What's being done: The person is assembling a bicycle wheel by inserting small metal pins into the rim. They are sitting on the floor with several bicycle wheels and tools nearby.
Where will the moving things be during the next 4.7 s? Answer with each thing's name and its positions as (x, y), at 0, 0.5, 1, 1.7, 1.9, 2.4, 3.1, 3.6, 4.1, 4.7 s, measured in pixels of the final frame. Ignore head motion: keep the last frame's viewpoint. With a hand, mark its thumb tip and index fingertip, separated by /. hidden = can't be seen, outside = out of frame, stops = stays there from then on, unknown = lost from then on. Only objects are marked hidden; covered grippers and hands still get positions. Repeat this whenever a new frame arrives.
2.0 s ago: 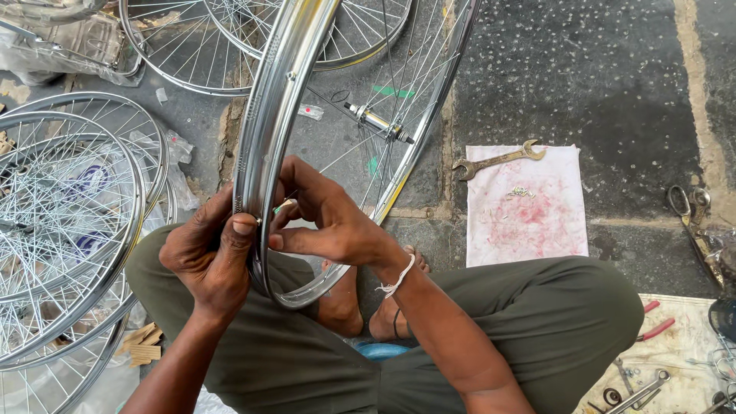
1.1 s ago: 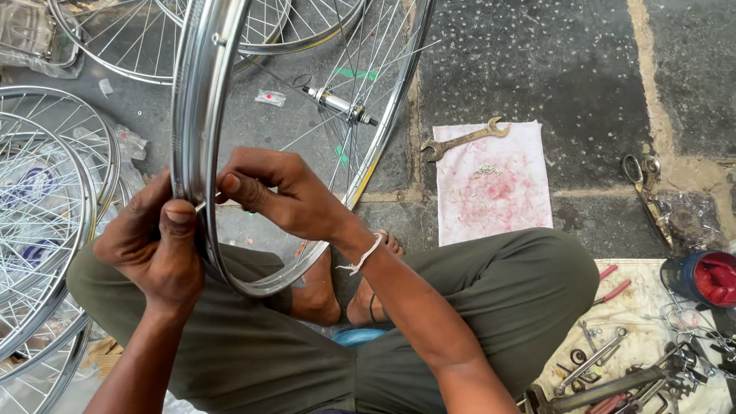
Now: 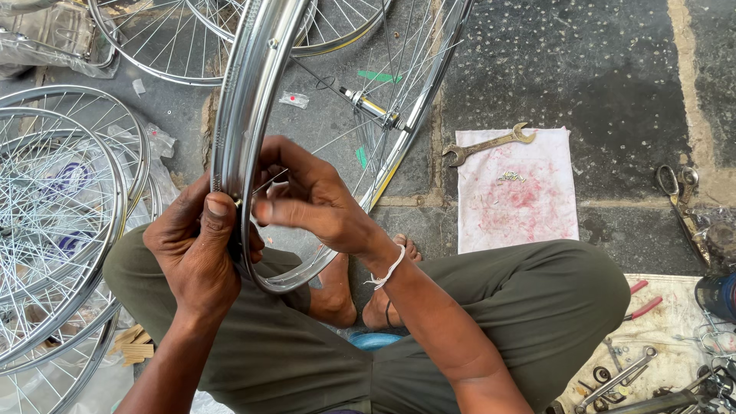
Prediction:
partly laced chrome bicycle wheel: (342, 103) (337, 105) (337, 106) (328, 89) (321, 95) (333, 95) (331, 90) (333, 95) (325, 85) (336, 86)
left hand: (215, 203)/(228, 170) (218, 203)/(228, 169) (221, 207)/(227, 171) (325, 201)/(293, 137) (333, 218)/(299, 162) (345, 238)/(317, 189) (341, 245)/(312, 197) (343, 265)/(320, 214) (334, 234)/(310, 196) (352, 185)/(326, 112)
right hand: (249, 213)/(237, 179) (256, 207)/(249, 184) (253, 202)/(240, 184) (381, 184)/(369, 178) (359, 182)/(364, 157) (340, 131)/(349, 113) (326, 133)/(332, 134) (352, 23)/(317, 24) (355, 166)/(366, 141) (341, 187)/(333, 166)

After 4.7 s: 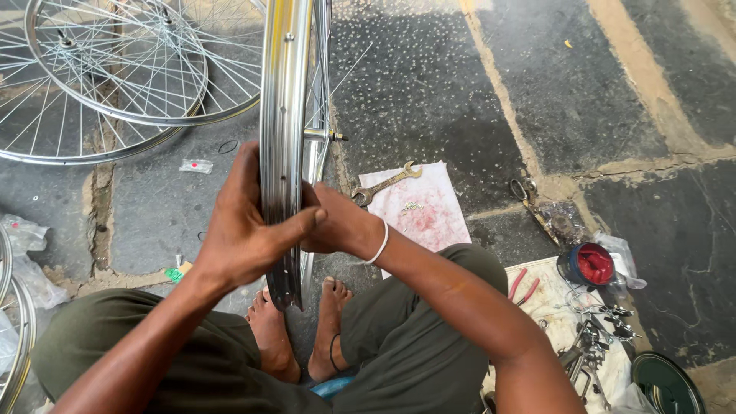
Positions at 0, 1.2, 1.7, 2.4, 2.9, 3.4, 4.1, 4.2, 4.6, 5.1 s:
partly laced chrome bicycle wheel: (294, 131) (280, 117) (281, 89) (277, 113) (258, 121) (274, 115) (294, 122) (295, 120) (296, 122) (291, 114)
small metal spoke nipple: hidden hidden hidden (312, 114) hidden hidden (228, 197) (229, 197) (225, 200) (225, 189)
left hand: (314, 210)/(284, 152) (312, 146)/(285, 94) (318, 178)/(287, 114) (321, 185)/(293, 124) (316, 185)/(293, 124) (257, 153)/(256, 125) (217, 189)/(219, 158) (216, 191)/(217, 161) (213, 194)/(211, 163) (217, 218)/(204, 165)
right hand: (289, 221)/(279, 203) (374, 131)/(382, 117) (420, 221)/(426, 217) (327, 113)/(317, 80) (282, 131)/(253, 86) (296, 160)/(275, 146) (244, 192)/(221, 184) (246, 194)/(222, 183) (243, 200)/(219, 186) (243, 190)/(230, 155)

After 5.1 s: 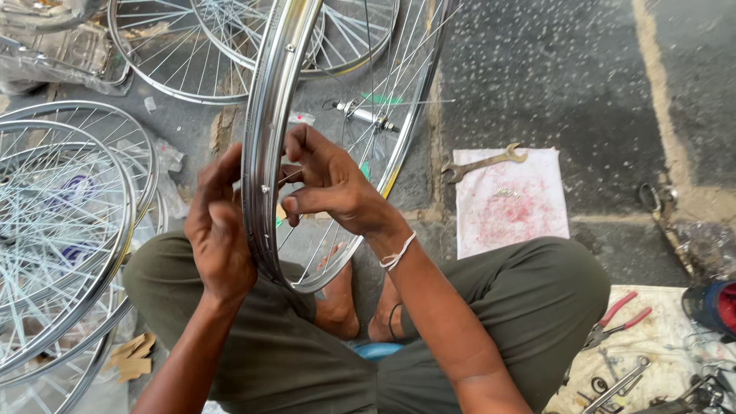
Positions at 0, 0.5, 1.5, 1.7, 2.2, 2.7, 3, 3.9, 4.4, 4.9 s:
partly laced chrome bicycle wheel: (339, 113) (365, 67) (338, 62) (348, 88) (322, 109) (321, 123) (314, 121) (341, 114) (347, 118) (351, 121)
small metal spoke nipple: hidden hidden hidden hidden hidden (383, 125) (356, 146) (291, 194) (276, 199) (270, 198)
left hand: (249, 220)/(247, 161) (377, 144)/(359, 94) (371, 157)/(352, 111) (372, 166)/(363, 134) (367, 174)/(363, 154) (384, 172)/(372, 152) (381, 166)/(372, 127) (268, 187)/(263, 154) (263, 193)/(255, 162) (252, 197)/(246, 169)
right hand: (281, 190)/(276, 152) (446, 103)/(447, 100) (500, 214)/(507, 213) (494, 218)/(503, 218) (473, 223)/(488, 223) (399, 124)/(390, 98) (340, 135)/(314, 113) (310, 194)/(295, 173) (287, 195)/(266, 168) (287, 204)/(265, 173)

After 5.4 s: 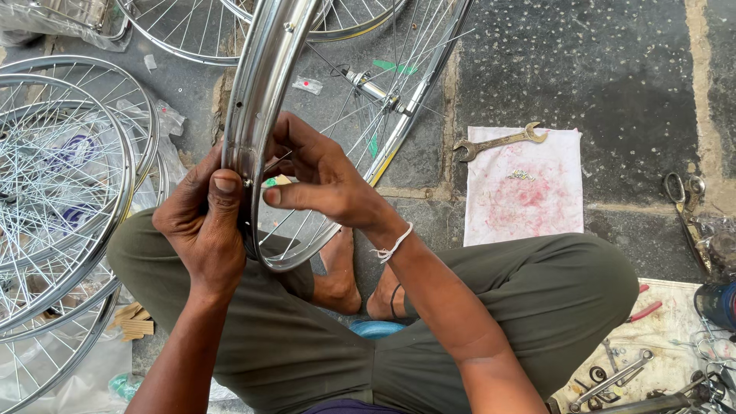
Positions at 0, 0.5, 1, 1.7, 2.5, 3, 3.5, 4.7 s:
partly laced chrome bicycle wheel: (345, 90) (349, 89) (351, 91) (353, 93) (349, 71) (312, 82) (278, 92) (268, 60)
left hand: (228, 178)/(224, 146) (228, 174)/(223, 143) (211, 158)/(220, 126) outside (231, 61)/(236, 32) unknown
right hand: (267, 185)/(247, 153) (266, 184)/(248, 151) (269, 179)/(244, 159) (290, 168)/(272, 165) outside (439, 67)/(437, 57) (422, 57)/(427, 39) (397, 21)/outside

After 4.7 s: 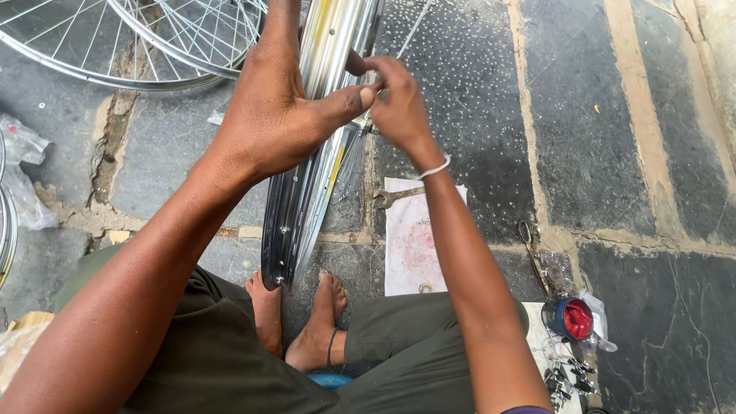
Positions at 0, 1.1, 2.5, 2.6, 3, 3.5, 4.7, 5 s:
partly laced chrome bicycle wheel: (324, 115) (324, 116) (340, 117) (339, 119) (341, 118) (339, 120) (328, 110) (346, 93)
left hand: (362, 88)/outside (364, 98)/outside (384, 124)/(354, 38) (380, 123)/(354, 50) (380, 121)/(354, 52) (378, 119)/(360, 59) (356, 136)/(333, 109) (374, 160)/(362, 103)
right hand: (370, 82)/(369, 57) (353, 157)/(356, 167) (346, 162)/(349, 158) (348, 149)/(351, 159) (347, 148)/(350, 161) (387, 129)/(367, 129) (423, 227)/(423, 215) (417, 220)/(424, 217)

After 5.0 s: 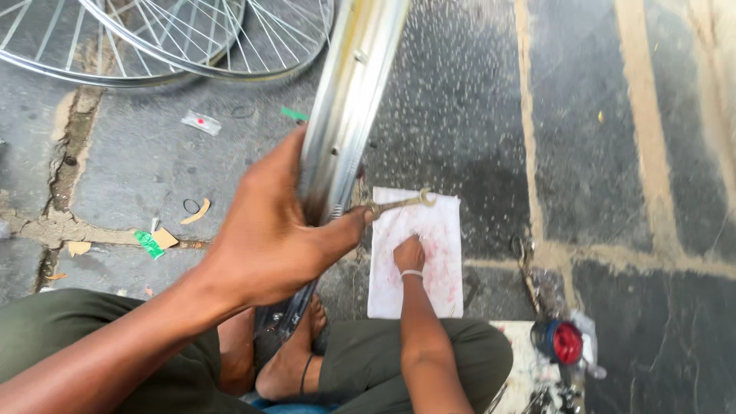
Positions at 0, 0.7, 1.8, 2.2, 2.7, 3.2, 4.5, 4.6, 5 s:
partly laced chrome bicycle wheel: (336, 132) (308, 159) (287, 163) (291, 158) (298, 160) (306, 138) (337, 152) stops
small metal spoke nipple: hidden hidden (312, 164) (310, 162) hidden hidden (242, 141) (247, 146) (241, 138)
left hand: (364, 212)/(353, 143) (350, 221)/(326, 133) (340, 220)/(336, 157) (341, 223)/(340, 156) (335, 136)/(338, 142) (280, 154)/(291, 105) (251, 142)/(262, 103) (251, 139)/(259, 101) (242, 137)/(252, 97)
right hand: (402, 239)/(409, 235) (399, 233)/(410, 238) (326, 156)/(301, 115) (322, 153)/(302, 117) (394, 121)/(391, 118) (304, 171)/(286, 133) (269, 140)/(239, 123) (264, 162)/(256, 128) (279, 138)/(232, 143)

